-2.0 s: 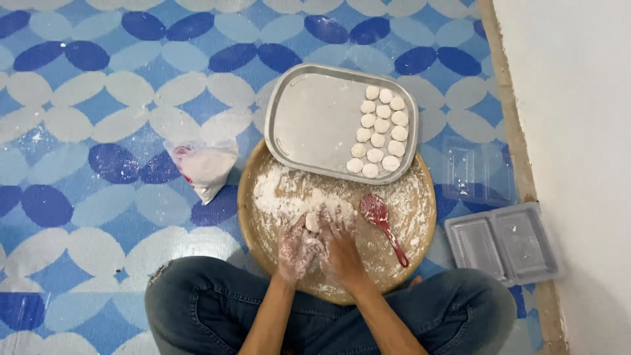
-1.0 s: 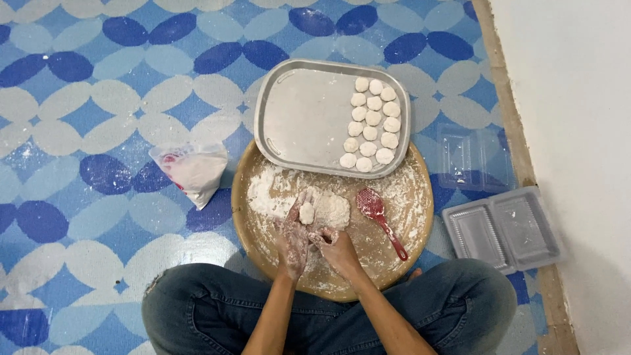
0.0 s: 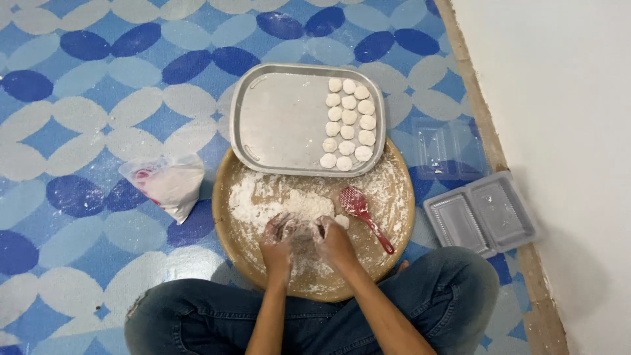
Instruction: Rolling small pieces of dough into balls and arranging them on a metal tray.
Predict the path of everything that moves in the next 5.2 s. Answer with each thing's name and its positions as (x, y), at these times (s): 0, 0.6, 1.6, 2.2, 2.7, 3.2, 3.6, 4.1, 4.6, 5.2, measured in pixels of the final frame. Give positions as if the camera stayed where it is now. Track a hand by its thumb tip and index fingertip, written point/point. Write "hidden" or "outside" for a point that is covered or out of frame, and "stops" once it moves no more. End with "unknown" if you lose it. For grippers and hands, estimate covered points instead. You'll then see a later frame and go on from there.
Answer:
small white dough ball: (341, 222) (351, 223) (340, 225) (311, 125) (330, 88) (334, 90) (333, 103) (334, 121) (334, 132) (334, 124)
left hand: (289, 227)/(269, 223) (334, 236)/(319, 212) (336, 229)/(332, 224) (287, 129)/(288, 122) (312, 96)/(310, 96) (325, 103)/(325, 102) (329, 103)/(327, 103) (319, 134)/(324, 116) (320, 148)/(326, 127) (321, 133)/(331, 113)
right hand: (310, 231)/(313, 238) (355, 233)/(356, 240) (353, 220)/(343, 214) (311, 138)/(310, 113) (353, 83)/(345, 54) (342, 85)/(344, 78) (350, 111)/(351, 105) (337, 118)/(343, 117) (355, 141)/(356, 143) (348, 133)/(349, 131)

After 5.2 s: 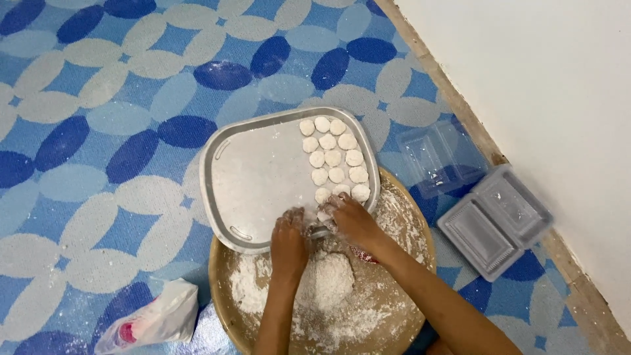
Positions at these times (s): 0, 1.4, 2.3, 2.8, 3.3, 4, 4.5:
large lump of dough: (330, 279) (337, 266) (328, 272) (314, 279) (319, 274) (327, 273) (320, 280)
red plastic rice paddle: (368, 256) (365, 237) (391, 226) stops
left hand: (301, 236)/(303, 208) (363, 278)/(318, 251) (324, 306)/(292, 285) (329, 296)/(292, 289) (340, 296)/(293, 283) (385, 314)/(366, 285) (339, 294)/(327, 268)
right hand: (330, 225)/(329, 222) (359, 250)/(369, 229) (380, 259)/(372, 238) (334, 269)/(307, 265) (338, 277)/(316, 263) (343, 269)/(340, 257) (339, 279)/(338, 267)

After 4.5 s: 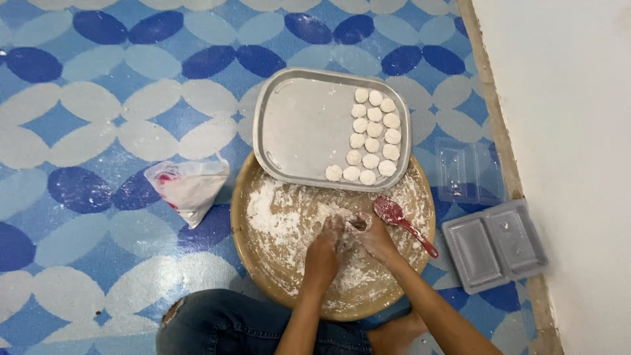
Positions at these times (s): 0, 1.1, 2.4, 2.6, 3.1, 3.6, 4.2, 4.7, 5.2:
large lump of dough: (336, 223) (342, 223) (343, 222) (340, 222) (332, 218) (339, 220) (348, 218) stops
small white dough ball: hidden hidden hidden hidden hidden hidden hidden (324, 214) (351, 225)
left hand: (346, 243)/(344, 219) (348, 237)/(326, 208) (338, 243)/(318, 220) (329, 244)/(312, 217) (332, 240)/(303, 210) (326, 237)/(307, 209) (351, 223)/(334, 213) (318, 220)/(316, 215) (351, 248)/(343, 236)
right hand: (351, 231)/(353, 223) (357, 237)/(360, 223) (367, 224)/(369, 207) (358, 231)/(359, 230) (348, 231)/(335, 223) (337, 218)/(341, 213) (352, 231)/(352, 206) (365, 227)/(368, 209) (359, 244)/(358, 225)

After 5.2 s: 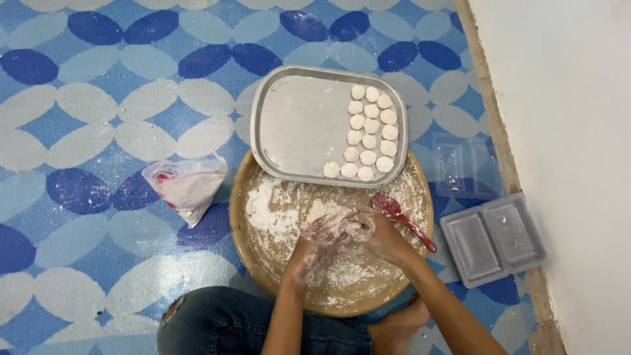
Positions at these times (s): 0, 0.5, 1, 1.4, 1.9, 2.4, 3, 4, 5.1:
small white dough ball: (343, 226) (352, 237) (349, 222) (330, 228) (341, 222) (334, 231) (325, 226) (331, 232) (329, 224)
left hand: (344, 248)/(336, 237) (331, 249)/(325, 209) (340, 239)/(336, 225) (317, 228)/(324, 224) (326, 235)/(346, 227) (319, 244)/(329, 238) (316, 230)/(321, 229) (330, 234)/(329, 235) (316, 240)/(318, 244)
right hand: (351, 244)/(349, 226) (351, 245)/(352, 223) (347, 235)/(348, 211) (340, 239)/(339, 226) (350, 240)/(355, 232) (352, 248)/(353, 243) (352, 236)/(348, 228) (332, 249)/(335, 226) (341, 234)/(346, 218)

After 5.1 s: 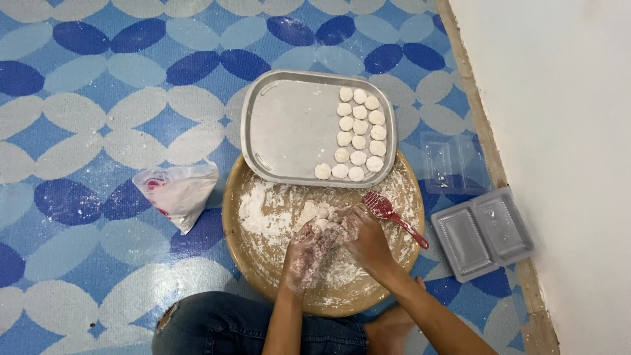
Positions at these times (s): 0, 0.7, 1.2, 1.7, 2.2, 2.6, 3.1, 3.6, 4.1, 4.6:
small white dough ball: (323, 226) (324, 231) (324, 227) (331, 229) (340, 214) (297, 209) (288, 218) (293, 210) (317, 207) (297, 198)
left hand: (311, 242)/(314, 247) (289, 273)/(324, 233) (328, 242)/(319, 235) (328, 237)/(325, 243) (324, 235)/(315, 237) (297, 249)/(301, 249) (292, 248)/(286, 245) (289, 251)/(289, 257) (302, 241)/(293, 248) (296, 245)/(299, 254)
right hand: (335, 235)/(340, 218) (330, 230)/(334, 238) (340, 241)/(337, 211) (347, 252)/(341, 246) (341, 222)/(332, 219) (309, 215)/(307, 216) (318, 223)/(294, 205) (302, 214)/(288, 212) (320, 214)/(321, 207) (308, 200)/(291, 188)

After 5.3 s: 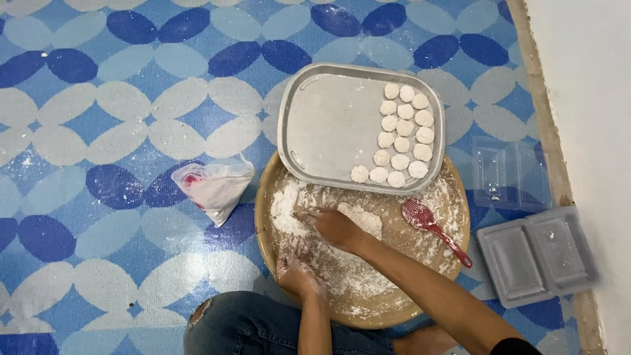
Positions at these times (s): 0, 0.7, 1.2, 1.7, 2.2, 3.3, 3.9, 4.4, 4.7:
small white dough ball: (301, 216) (311, 217) (310, 209) (316, 217) (321, 226) (346, 232) (308, 241) (308, 240) (314, 242)
left hand: (295, 263)/(298, 264) (305, 253)/(291, 254) (302, 253)/(304, 252) (296, 238)/(298, 241) (323, 238)/(314, 233) (304, 231)/(339, 224) (297, 232)/(305, 228) (295, 241)/(302, 235) (319, 241)/(302, 232)
right hand: (319, 221)/(297, 211) (326, 221)/(309, 218) (325, 212)/(311, 205) (321, 227)/(317, 222) (322, 228)/(322, 230) (349, 241)/(348, 224) (378, 289)/(384, 262) (358, 296)/(357, 273) (357, 274)/(354, 260)

